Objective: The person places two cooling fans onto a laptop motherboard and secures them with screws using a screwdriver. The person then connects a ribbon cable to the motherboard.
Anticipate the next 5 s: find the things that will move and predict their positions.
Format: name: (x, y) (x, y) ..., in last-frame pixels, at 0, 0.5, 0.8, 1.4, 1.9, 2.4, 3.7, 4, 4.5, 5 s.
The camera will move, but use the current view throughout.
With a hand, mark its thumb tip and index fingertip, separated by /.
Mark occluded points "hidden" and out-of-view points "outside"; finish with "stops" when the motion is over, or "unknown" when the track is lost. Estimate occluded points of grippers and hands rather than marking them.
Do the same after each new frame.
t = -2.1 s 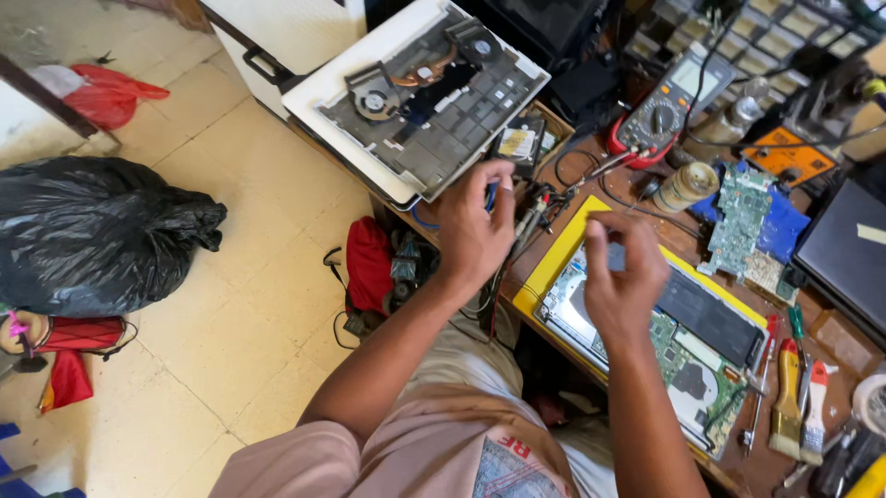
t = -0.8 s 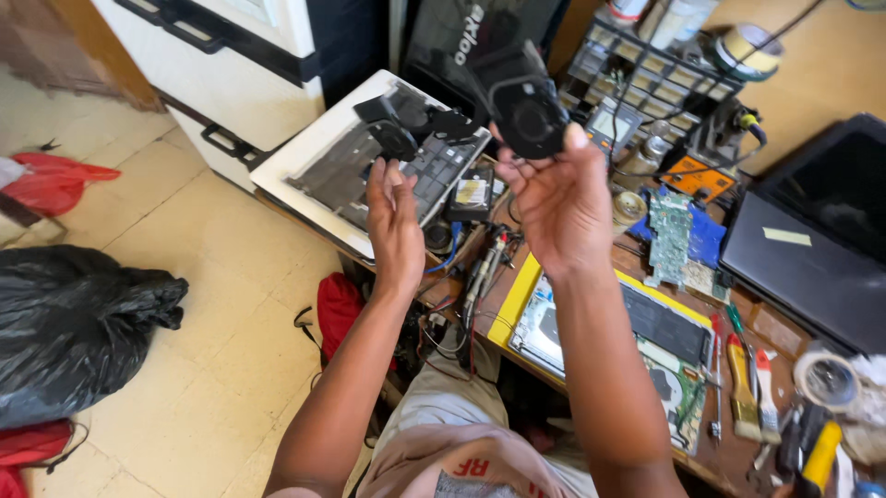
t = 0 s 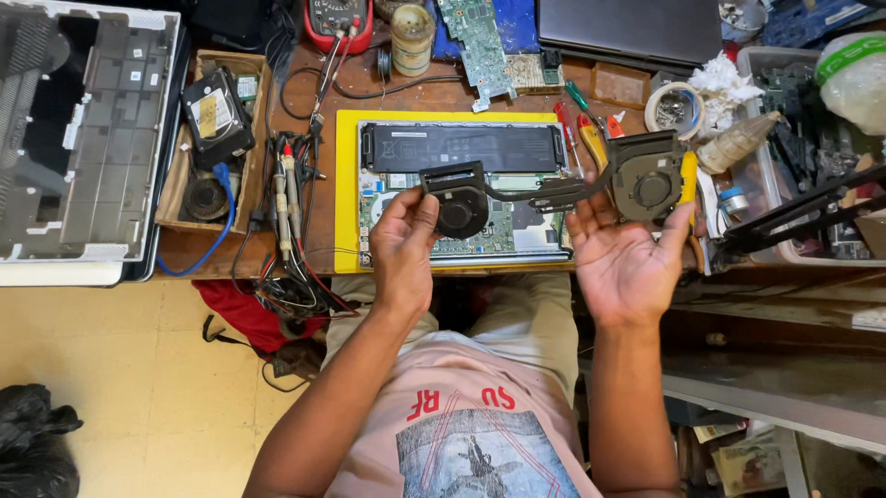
black dual cooling fan and heat pipe assembly: (554, 194) (595, 206) (587, 165) (483, 207) (477, 215) (476, 218) (491, 220) stops
left hand: (429, 199)/(430, 192) (502, 256)/(498, 245) (495, 276)/(473, 227) (378, 226)/(383, 206) (394, 232)/(390, 215) (409, 230)/(399, 209) (407, 233)/(401, 202) (406, 232)/(401, 202) (415, 229)/(403, 199) (455, 234)/(441, 206)
right hand: (694, 210)/(615, 185) (578, 185)/(599, 172) (553, 176)/(583, 138) (482, 224)/(458, 192) (479, 236)/(469, 200) (512, 219)/(509, 193) (578, 215)/(576, 203) (574, 217)/(577, 204) (559, 225)/(575, 203) (560, 226)/(572, 204)

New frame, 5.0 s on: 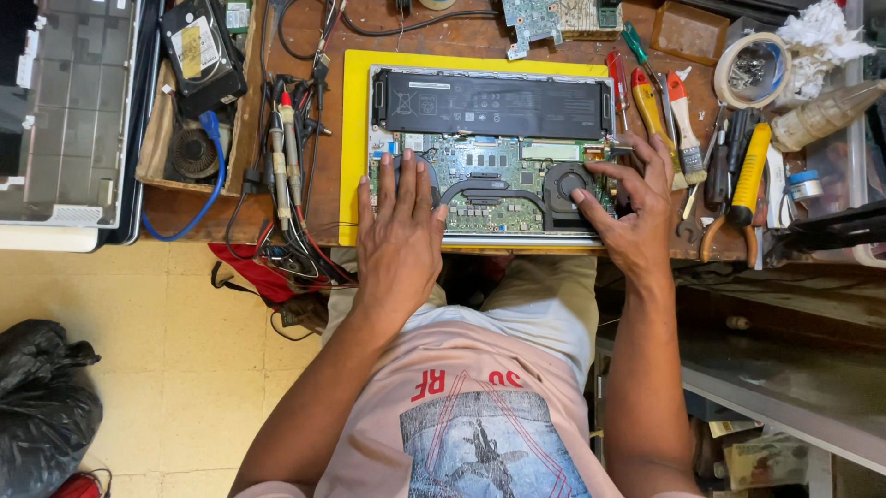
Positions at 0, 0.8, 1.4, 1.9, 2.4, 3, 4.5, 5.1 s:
left hand: (445, 207)/(428, 170) (535, 188)/(539, 174) (533, 183)/(540, 169) (524, 181)/(539, 173) (521, 183)/(538, 174) (522, 187)/(541, 175) (594, 203)/(589, 172) (601, 206)/(594, 167)
right hand: (574, 191)/(591, 163) (593, 181)/(600, 162) (597, 177)/(602, 161) (597, 179)/(601, 163) (560, 186)/(550, 170) (595, 172)/(589, 152) (644, 157)/(635, 138) (623, 139)/(619, 128)

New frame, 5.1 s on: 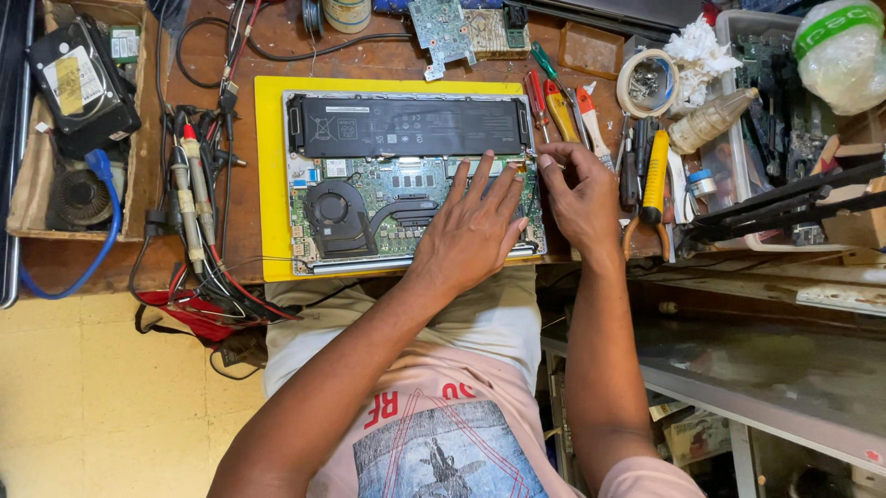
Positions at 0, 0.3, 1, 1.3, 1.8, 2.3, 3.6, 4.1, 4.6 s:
red-handled screwdriver: (543, 127) (543, 127) (561, 135) (652, 98) (594, 170) (597, 185) (595, 191) (598, 191) (670, 161)
left hand: (529, 221)/(519, 184) (526, 219)/(518, 185) (515, 214)/(514, 190) (516, 211)/(519, 188) (497, 197)/(496, 170) (494, 195)/(489, 180) (473, 184)/(476, 192) (475, 185)/(476, 193) (477, 189)/(488, 169)
right hand: (543, 156)/(538, 145) (600, 161)/(596, 155) (575, 182)/(573, 186) (600, 178)/(586, 173) (531, 184)/(543, 180) (531, 189)/(548, 187) (538, 192)/(555, 189) (540, 190)/(554, 188) (610, 151)/(600, 144)

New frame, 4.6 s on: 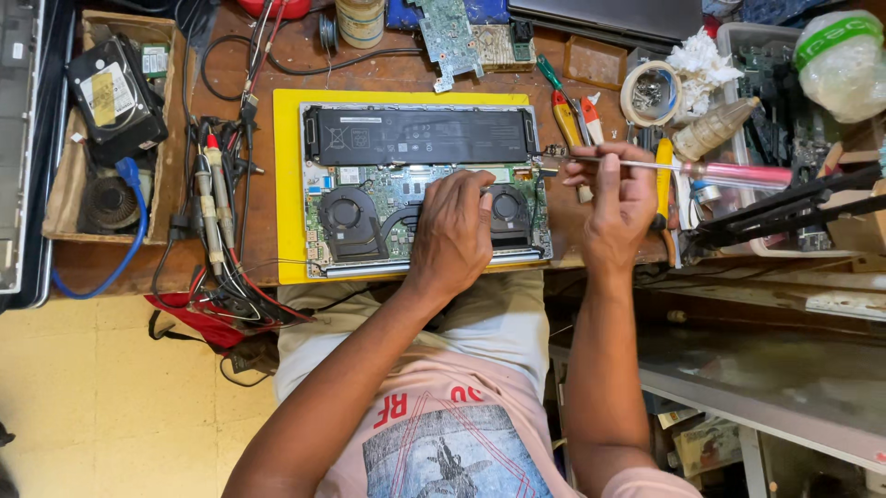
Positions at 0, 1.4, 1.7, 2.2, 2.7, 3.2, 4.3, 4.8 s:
red-handled screwdriver: (667, 166) (609, 119) (593, 113) (604, 116) (609, 116) (642, 185) (591, 203) (594, 205)
left hand: (483, 195)/(494, 176) (492, 202)/(495, 188) (493, 202)/(495, 187) (491, 200)/(494, 187) (489, 200)/(494, 187) (503, 204)/(501, 180) (497, 204)/(507, 190) (490, 202)/(500, 209)
right hand: (611, 158)/(602, 152) (551, 131)/(564, 143) (551, 137)/(544, 139) (558, 131)/(559, 130) (553, 123)/(565, 138) (597, 162)/(584, 176) (551, 193)/(557, 197) (545, 195)/(553, 199)

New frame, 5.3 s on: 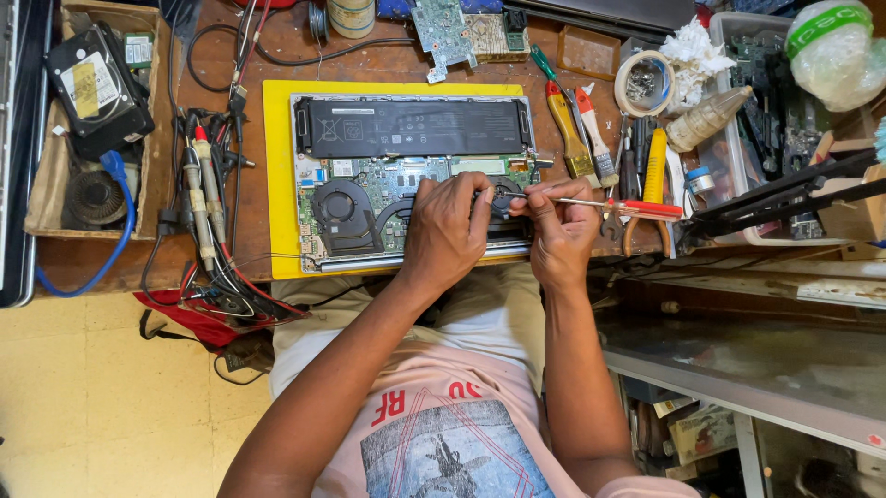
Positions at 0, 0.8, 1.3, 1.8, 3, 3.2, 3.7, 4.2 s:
red-handled screwdriver: (592, 203) (591, 209) (620, 210) (690, 227) (603, 202) (617, 185) (644, 186) (632, 184)
left hand: (488, 191)/(490, 191) (474, 178)/(485, 182) (483, 170)/(494, 180) (553, 179)/(557, 189) (557, 230)/(556, 213) (550, 216)/(565, 223) (578, 211)/(595, 213) (589, 207)/(590, 208)
right hand: (536, 189)/(546, 196) (550, 195)/(554, 200) (571, 191)/(576, 200) (637, 204)/(643, 214) (547, 204)/(583, 225) (586, 195)/(602, 152) (620, 181)/(645, 163) (621, 186)/(656, 174)

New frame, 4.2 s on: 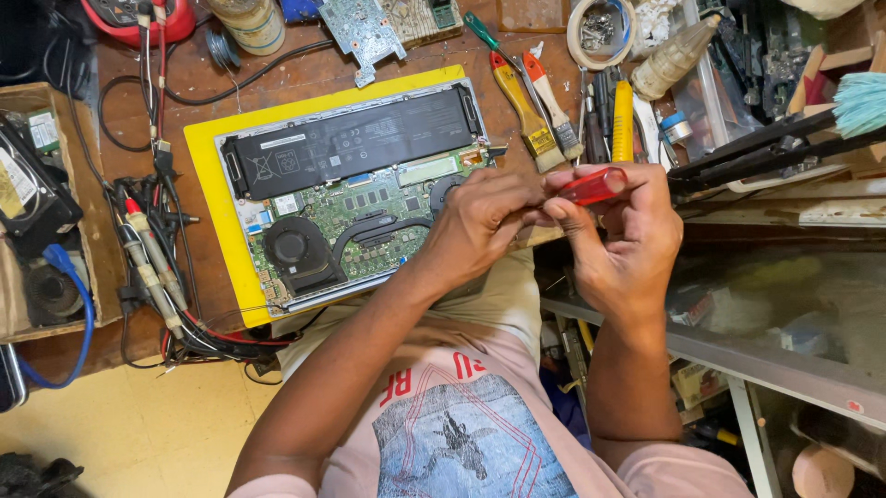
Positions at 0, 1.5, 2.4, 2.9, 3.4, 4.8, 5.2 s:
red-handled screwdriver: (565, 195) (614, 205) (612, 206) (619, 214) (624, 217) (587, 212) (561, 195)
left hand: (536, 209)/(537, 211) (486, 227)/(478, 207) (476, 218)/(479, 217) (460, 204)/(468, 204) (463, 206)/(477, 207) (491, 229)/(502, 204) (538, 224)/(529, 229)
right hand: (554, 200)/(589, 180) (568, 203)/(573, 192) (564, 204)/(568, 198) (582, 206)/(587, 201) (582, 206)/(587, 203) (531, 215)/(540, 216) (512, 220)/(542, 181)

